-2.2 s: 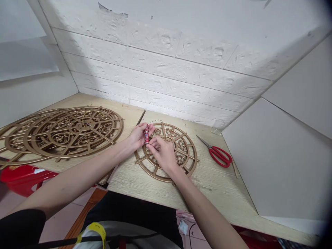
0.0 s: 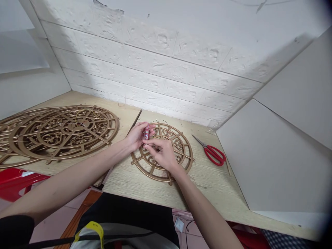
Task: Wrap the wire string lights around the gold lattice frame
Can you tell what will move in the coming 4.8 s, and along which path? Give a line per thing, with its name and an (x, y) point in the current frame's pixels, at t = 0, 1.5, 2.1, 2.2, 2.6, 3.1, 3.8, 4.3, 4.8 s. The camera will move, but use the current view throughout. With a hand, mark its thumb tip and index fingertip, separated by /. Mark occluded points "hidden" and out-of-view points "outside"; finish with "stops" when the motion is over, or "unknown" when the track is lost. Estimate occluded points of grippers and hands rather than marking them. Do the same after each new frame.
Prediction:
small red tube: (146, 133) (141, 132) (141, 131) (140, 132) (140, 131) (140, 132) (140, 132) (141, 133) (144, 134)
left hand: (150, 124)/(148, 123) (145, 119)/(143, 119) (147, 117)/(143, 118) (145, 118)/(142, 118) (144, 119)/(140, 119) (144, 119)/(141, 119) (143, 120)/(141, 119) (144, 122)/(147, 120) (145, 122)/(149, 122)
right hand: (145, 146)/(141, 143) (162, 135)/(161, 138) (183, 124)/(183, 125) (188, 122)/(188, 123) (208, 120)/(210, 122) (215, 124)/(222, 124) (169, 131)/(166, 132) (144, 146)/(144, 150) (144, 144)/(147, 149)

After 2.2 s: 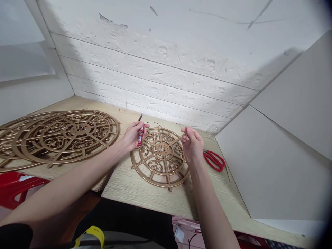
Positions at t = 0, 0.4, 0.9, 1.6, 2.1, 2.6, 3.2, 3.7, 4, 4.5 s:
left hand: (145, 123)/(142, 123) (144, 124)/(141, 124) (144, 124)/(141, 124) (143, 125)/(141, 124) (144, 126)/(147, 124) (145, 127)/(149, 127) (142, 125)/(146, 124) (141, 124)/(144, 123) stops
right hand: (187, 128)/(187, 129) (206, 125)/(208, 127) (213, 130)/(219, 129) (169, 136)/(165, 137) (144, 150)/(144, 155) (144, 149)/(147, 154) (151, 147)/(150, 144) (198, 128)/(188, 129) (183, 129)/(181, 131) (152, 149)/(144, 148)

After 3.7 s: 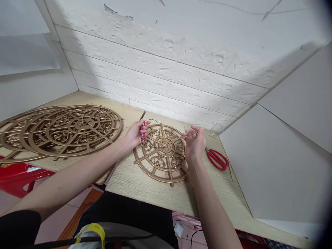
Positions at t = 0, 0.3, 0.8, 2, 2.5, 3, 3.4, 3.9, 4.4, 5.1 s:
left hand: (144, 121)/(147, 119) (144, 121)/(147, 119) (144, 121)/(147, 119) (145, 122)/(143, 122) (146, 122)/(149, 122) (145, 122)/(147, 121) (145, 122)/(147, 121) (147, 123)/(149, 123) (147, 124)/(150, 124) (150, 126)/(151, 127)
right hand: (203, 126)/(192, 127) (187, 127)/(185, 129) (155, 145)/(147, 144) (161, 136)/(157, 135) (145, 148)/(144, 147) (154, 142)/(154, 141) (165, 134)/(163, 135) (146, 147)/(147, 149) (147, 146)/(145, 147) (147, 147)/(144, 147)

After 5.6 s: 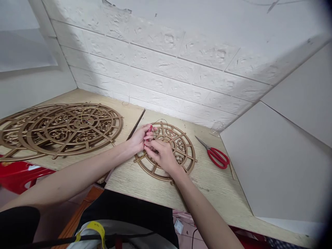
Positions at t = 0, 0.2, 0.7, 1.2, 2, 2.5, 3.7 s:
small red tube: (148, 133) (148, 133) (149, 134) (153, 131) (153, 129) (151, 127) (155, 126)
left hand: (152, 126)/(151, 126) (153, 126)/(151, 127) (153, 126)/(151, 127) (160, 123)/(156, 124) (158, 120)/(155, 123) (156, 117)/(153, 122) (158, 116)/(155, 119)
right hand: (146, 148)/(144, 149) (146, 148)/(143, 148) (147, 148)/(146, 151) (148, 145)/(147, 145) (151, 142)/(149, 144) (148, 140)/(146, 136) (154, 136)/(150, 135)

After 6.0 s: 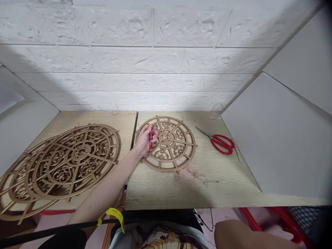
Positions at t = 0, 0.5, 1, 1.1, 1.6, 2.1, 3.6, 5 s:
left hand: (154, 125)/(151, 128) (155, 125)/(151, 128) (154, 126)/(151, 127) (154, 125)/(151, 127) (150, 124)/(148, 125) (164, 134)/(162, 133) (164, 135)/(163, 131) (152, 125)/(152, 125)

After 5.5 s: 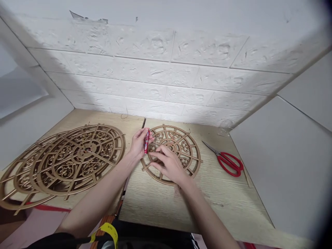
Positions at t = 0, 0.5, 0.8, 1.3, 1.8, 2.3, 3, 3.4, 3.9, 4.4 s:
right hand: (151, 163)/(148, 156) (173, 143)/(173, 138) (180, 140)/(178, 136) (175, 141)/(172, 139) (151, 157)/(149, 157) (153, 156)/(150, 157) (154, 153)/(154, 154) (156, 151)/(154, 151) (152, 158)/(151, 164) (151, 158)/(152, 161)

